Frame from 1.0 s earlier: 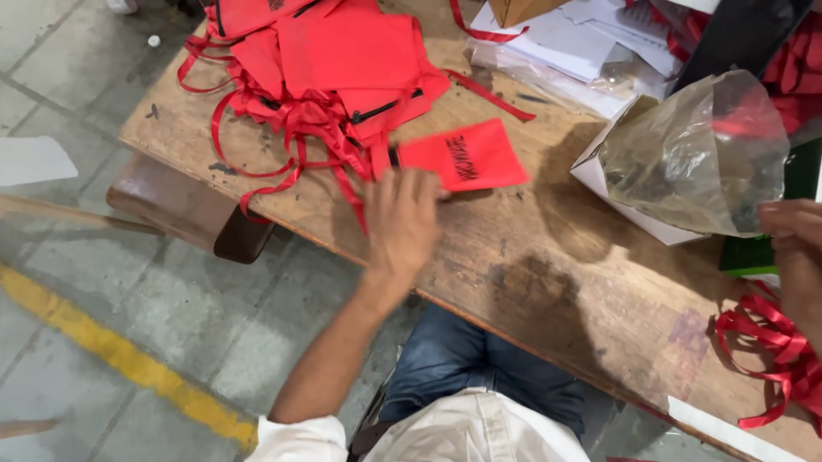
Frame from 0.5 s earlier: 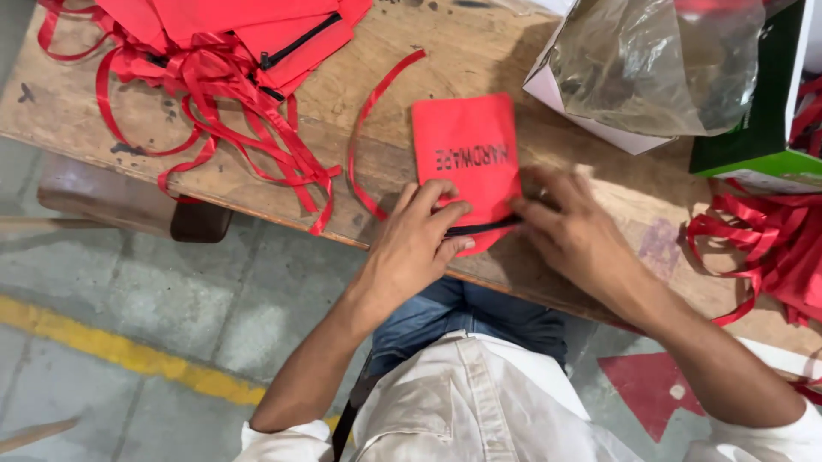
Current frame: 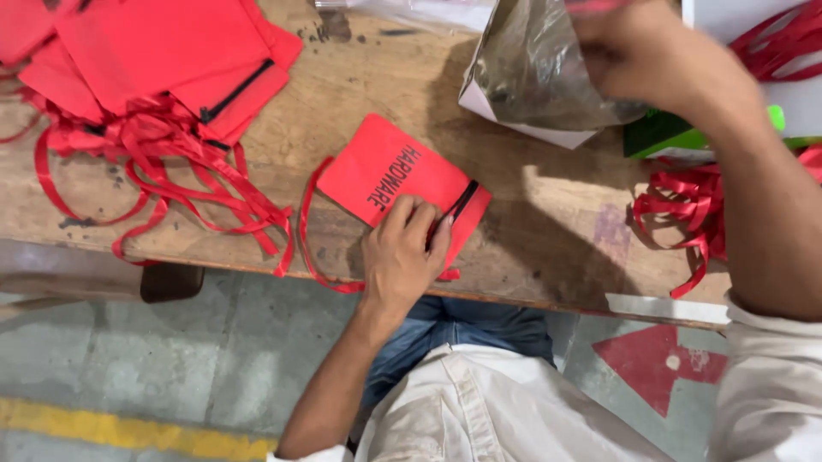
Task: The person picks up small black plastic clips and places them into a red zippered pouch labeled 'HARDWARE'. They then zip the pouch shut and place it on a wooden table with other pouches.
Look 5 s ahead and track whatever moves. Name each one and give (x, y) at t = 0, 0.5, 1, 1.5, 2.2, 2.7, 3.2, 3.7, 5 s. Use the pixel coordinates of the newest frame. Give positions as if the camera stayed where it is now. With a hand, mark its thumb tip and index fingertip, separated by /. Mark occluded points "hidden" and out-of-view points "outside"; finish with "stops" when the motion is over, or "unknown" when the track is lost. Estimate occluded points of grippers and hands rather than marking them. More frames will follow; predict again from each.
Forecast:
clear plastic bag: (552, 58) (570, 40) (559, 36) (560, 34) (559, 43) (518, 69) stops
bunch of small black plastic clips: hidden hidden hidden hidden hidden hidden (404, 208) (471, 164) (417, 199)
left hand: (446, 223)/(436, 220) (450, 224)/(439, 219) (450, 225)/(439, 220) (450, 225)/(437, 220) (452, 223)/(442, 218) (449, 219)/(440, 213) (382, 186)/(407, 173) (401, 188)/(411, 145) (367, 181)/(414, 149)
right hand: (614, 54)/(583, 35) (627, 83)/(598, 55) (611, 72)/(570, 46) (532, 62)/(527, 48) (565, 32)/(559, 11) (603, 5)/outside (414, 207)/(382, 196) (485, 134)/(458, 150) (485, 151)/(467, 157)

